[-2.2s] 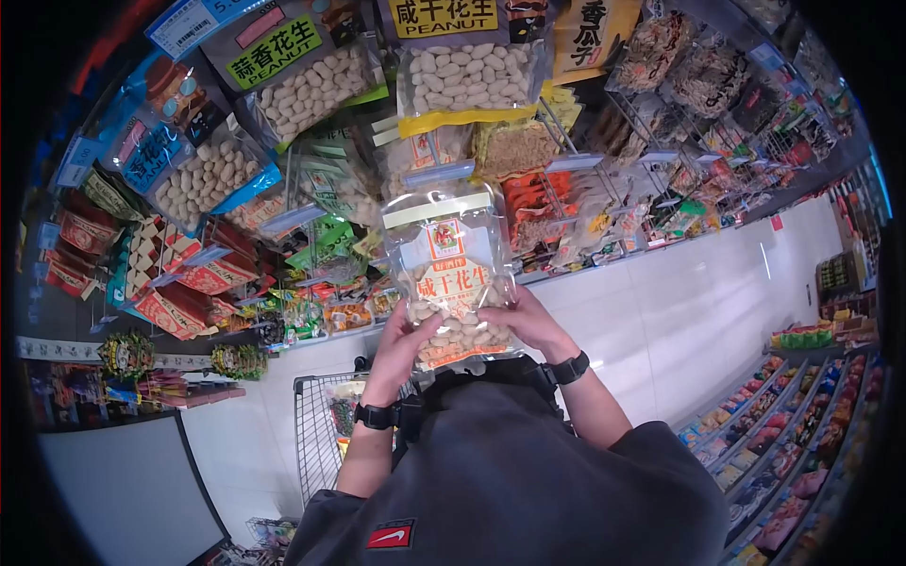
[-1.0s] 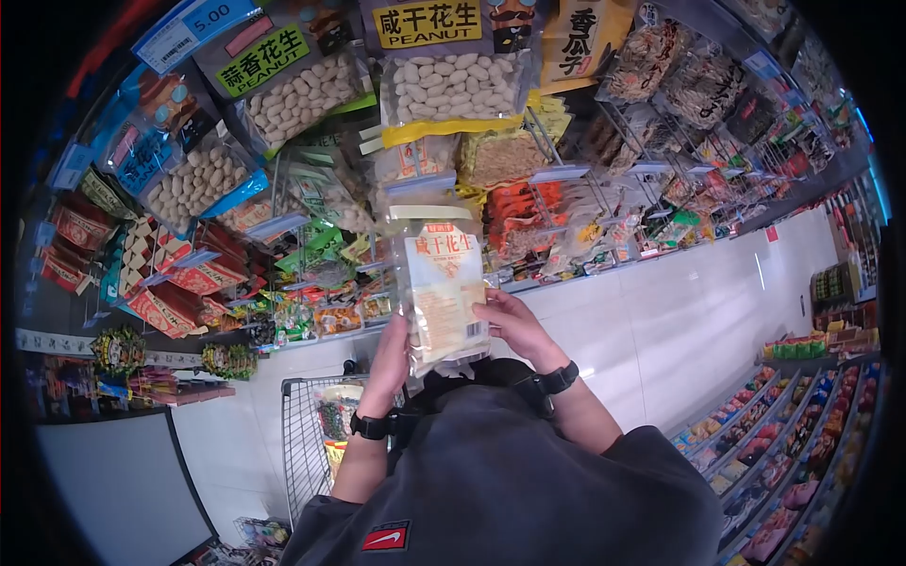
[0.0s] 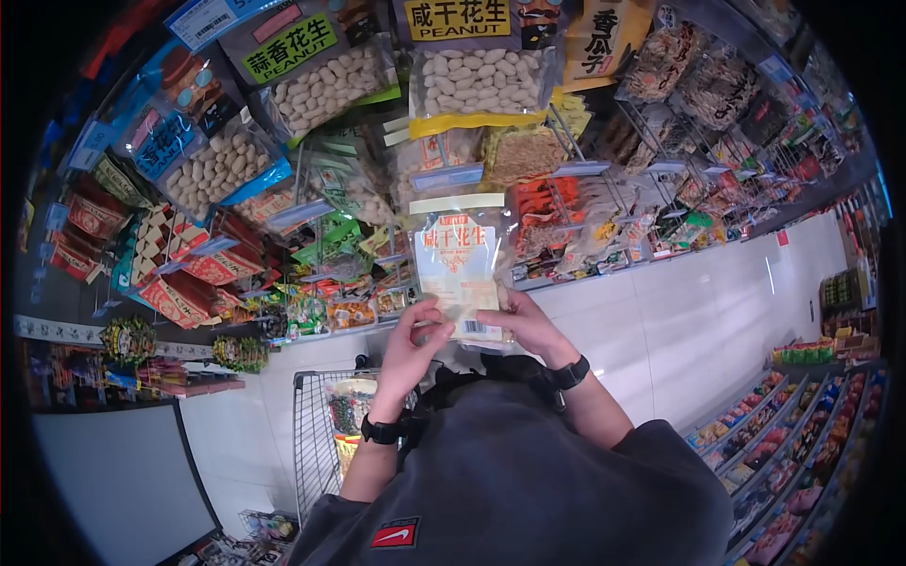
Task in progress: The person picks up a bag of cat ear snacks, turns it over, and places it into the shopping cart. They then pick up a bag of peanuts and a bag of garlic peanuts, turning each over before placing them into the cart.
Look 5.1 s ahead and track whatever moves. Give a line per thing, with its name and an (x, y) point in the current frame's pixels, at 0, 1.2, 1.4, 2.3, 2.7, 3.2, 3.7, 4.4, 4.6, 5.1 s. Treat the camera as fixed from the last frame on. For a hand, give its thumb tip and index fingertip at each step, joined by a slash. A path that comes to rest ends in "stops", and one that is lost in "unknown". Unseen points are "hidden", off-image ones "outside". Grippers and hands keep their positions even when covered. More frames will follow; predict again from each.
clear peanut bag with orange label: (462, 269) (454, 288) (448, 288) (456, 299) (459, 315) (450, 287) (468, 305) (397, 380) (363, 430) (308, 524)
left hand: (453, 334)/(436, 305) (437, 323)/(437, 306) (435, 324)/(429, 305) (420, 328)/(417, 305) (406, 329)/(408, 305) (395, 328)/(405, 304) (412, 330)/(421, 314) (415, 427)/(394, 415) (385, 469)/(361, 463) (338, 543)/(331, 533)
right hand: (484, 313)/(473, 297) (497, 311)/(489, 294) (498, 309)/(491, 297) (501, 309)/(492, 280) (510, 305)/(495, 280) (523, 275)/(497, 278) (515, 268)/(492, 280) (436, 352)/(428, 334) (402, 393)/(391, 391) (340, 507)/(330, 490)

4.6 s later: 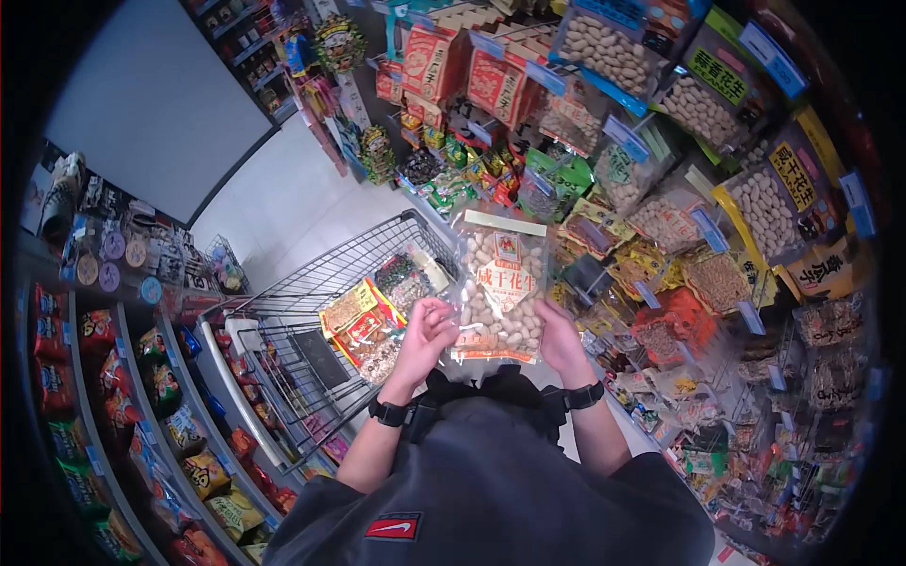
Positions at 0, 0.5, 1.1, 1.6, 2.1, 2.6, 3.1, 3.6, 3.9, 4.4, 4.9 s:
clear peanut bag with orange label: (500, 287) (353, 286) (347, 302) (398, 291) (413, 291) (417, 279) stops
wire shopping cart: (333, 333) (333, 333) (333, 333) (333, 333) (333, 333) (333, 333) (347, 303) (347, 301) (354, 300) (355, 288) (347, 255)
left hand: (455, 332)/(446, 306) (317, 335)/(319, 323) (315, 328)/(309, 317) (380, 317)/(378, 320) (402, 315)/(396, 318) (399, 321)/(396, 326) (403, 347)/(404, 341) (402, 341)/(403, 334) (402, 340)/(401, 330) (381, 316)/(378, 322) (365, 305)/(368, 300)
right hand: (539, 303)/(526, 294) (372, 314)/(379, 296) (385, 267)/(391, 258) (422, 267)/(425, 269) (446, 286)/(450, 282) (442, 286)/(442, 291) (432, 313)/(431, 309) (488, 324)/(486, 318) (526, 320)/(522, 315) (590, 327)/(584, 323) (593, 285)/(590, 276)

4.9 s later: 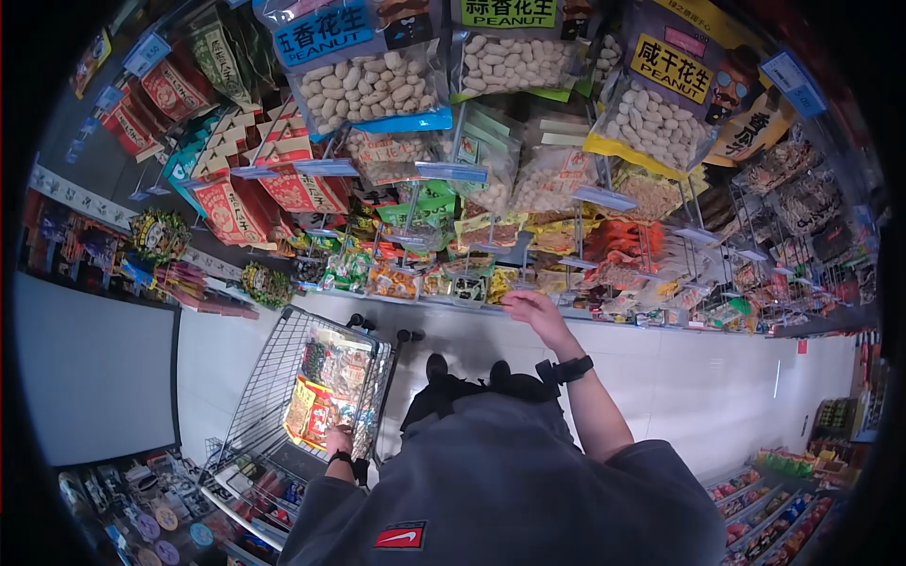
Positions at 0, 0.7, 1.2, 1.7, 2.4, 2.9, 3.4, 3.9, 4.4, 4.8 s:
garlic peanut bag with green label: (480, 167) (485, 170) (473, 193) (468, 207) (462, 271) (471, 281) (452, 291) (473, 304) (485, 296) (467, 303)
wire shopping cart: (304, 413) (285, 410) stops
left hand: (350, 434)/(349, 429) (400, 313)/(401, 296) (445, 223)/(423, 196) (434, 231)/(423, 210) (436, 312)/(439, 288) (442, 314)/(427, 284) (447, 324)/(445, 293) (428, 314)/(447, 307) (451, 333)/(437, 300) (463, 344)/(458, 315)
right hand: (514, 306)/(506, 297) (502, 198)/(509, 187) (519, 202)/(516, 193) (518, 214)/(514, 207) (490, 310)/(486, 290) (489, 316)/(484, 295) (482, 335)/(478, 304) (507, 327)/(502, 303) (506, 329)/(498, 309) (499, 345)/(495, 307)

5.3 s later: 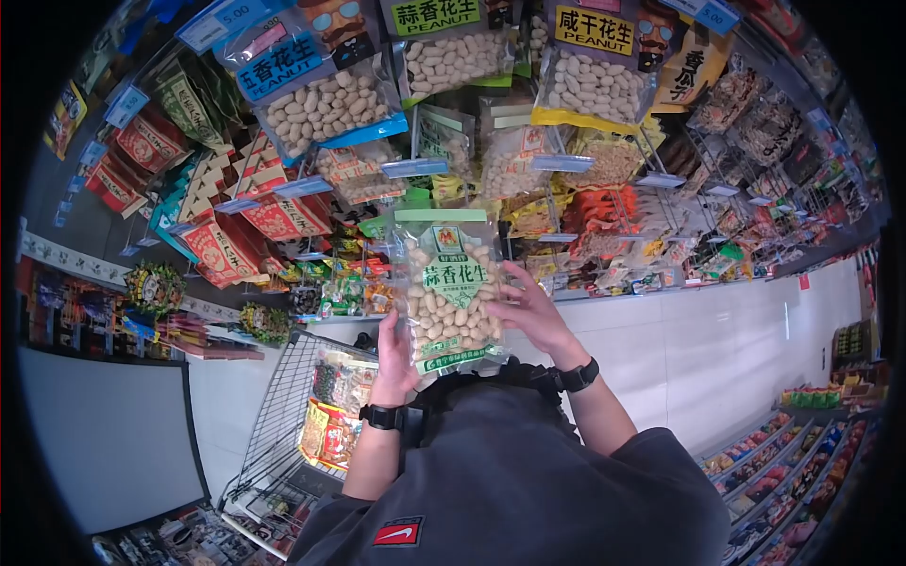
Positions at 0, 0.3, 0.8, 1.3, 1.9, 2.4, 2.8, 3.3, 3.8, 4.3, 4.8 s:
garlic peanut bag with green label: (450, 290) (451, 293) (455, 290) (459, 283) (458, 312) (459, 282) (457, 305) (453, 279) (487, 303) (459, 351) (365, 402)
left hand: (389, 310)/(436, 301) (431, 322)/(428, 298) (436, 321)/(432, 294) (439, 323)/(433, 294) (428, 316)/(410, 297) (413, 302)/(398, 285) (385, 291)/(405, 285) (379, 300)/(404, 289) (472, 339)/(457, 331) (457, 396)/(440, 395) (356, 478)/(357, 466)
right hand: (494, 308)/(504, 268) (493, 300)/(492, 269) (484, 311)/(473, 285) (488, 306)/(476, 290) (484, 318)/(477, 274) (498, 305)/(495, 263) (505, 290)/(484, 271) (528, 261)/(477, 277) (527, 312)/(517, 268) (488, 344)/(471, 334) (377, 428)/(366, 411)

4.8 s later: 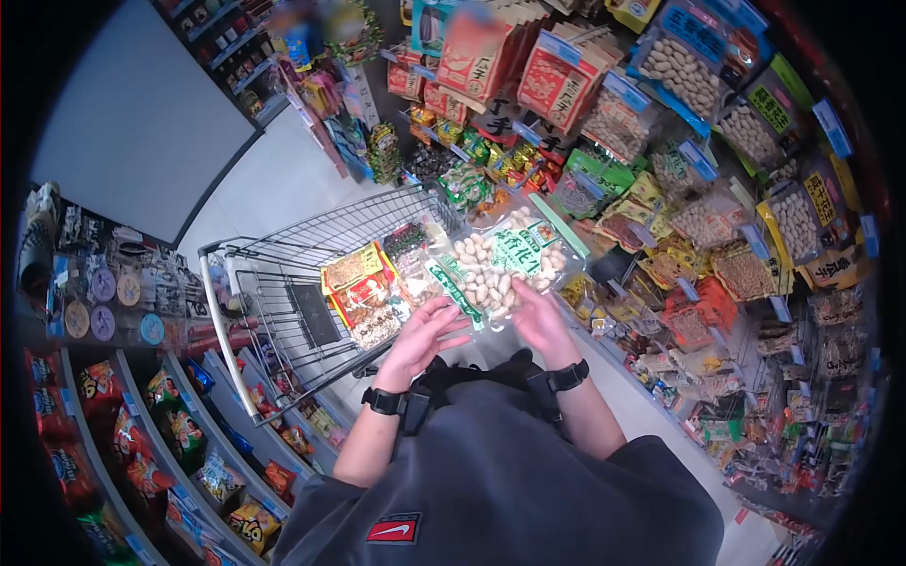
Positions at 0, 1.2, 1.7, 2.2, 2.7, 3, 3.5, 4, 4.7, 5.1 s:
garlic peanut bag with green label: (507, 260) (397, 242) (411, 243) (411, 241) (386, 205) stops
wire shopping cart: (326, 294) (326, 294) (326, 294) (326, 294) (326, 294) (326, 294) (345, 283) (344, 272) (323, 245) (313, 222)
left hand: (451, 311)/(455, 303) (379, 279)/(371, 275) (397, 276)/(387, 276) (406, 278)/(404, 259) (414, 271)/(411, 269) (416, 314)/(412, 312) (414, 320)/(404, 324) (416, 311)/(408, 317) (392, 277)/(386, 285) (385, 257)/(380, 266)
right hand: (517, 284)/(513, 266) (437, 241)/(434, 230) (442, 253)/(453, 235) (446, 268)/(436, 248) (446, 270)/(447, 265) (460, 300)/(459, 283) (447, 323)/(453, 292) (465, 313)/(451, 287) (429, 267)/(422, 246) (412, 252)/(413, 235)

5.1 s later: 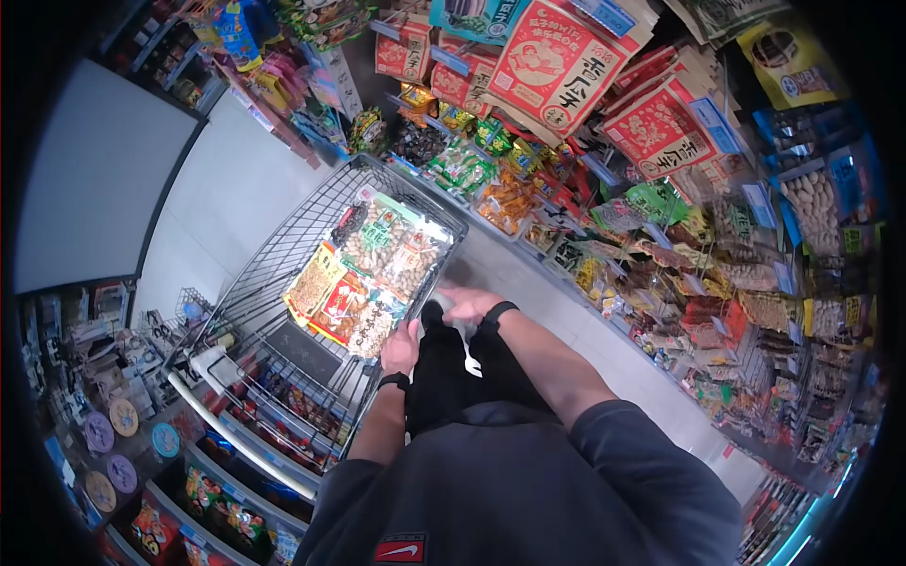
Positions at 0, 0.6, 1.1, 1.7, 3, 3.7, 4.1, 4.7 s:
clear peanut bag with orange label: (712, 180) (712, 180) (712, 180) (702, 177) (723, 218) (705, 246) (697, 285) (690, 286)
wire shopping cart: (319, 311) (373, 306) (452, 324) stops
left hand: (414, 323)/(406, 327) (405, 309)/(396, 309) (595, 289)/(586, 271) (657, 277)/(653, 257) (679, 260)/(673, 225) (671, 280)/(670, 255) (670, 311)/(669, 285) (662, 312)/(665, 257)
right hand: (448, 315)/(440, 285) (567, 331)/(559, 319) (710, 247)/(710, 235) (718, 206)/(719, 198) (743, 246)/(737, 236) (716, 297)/(709, 286) (689, 326)/(688, 303) (684, 326)/(677, 307)

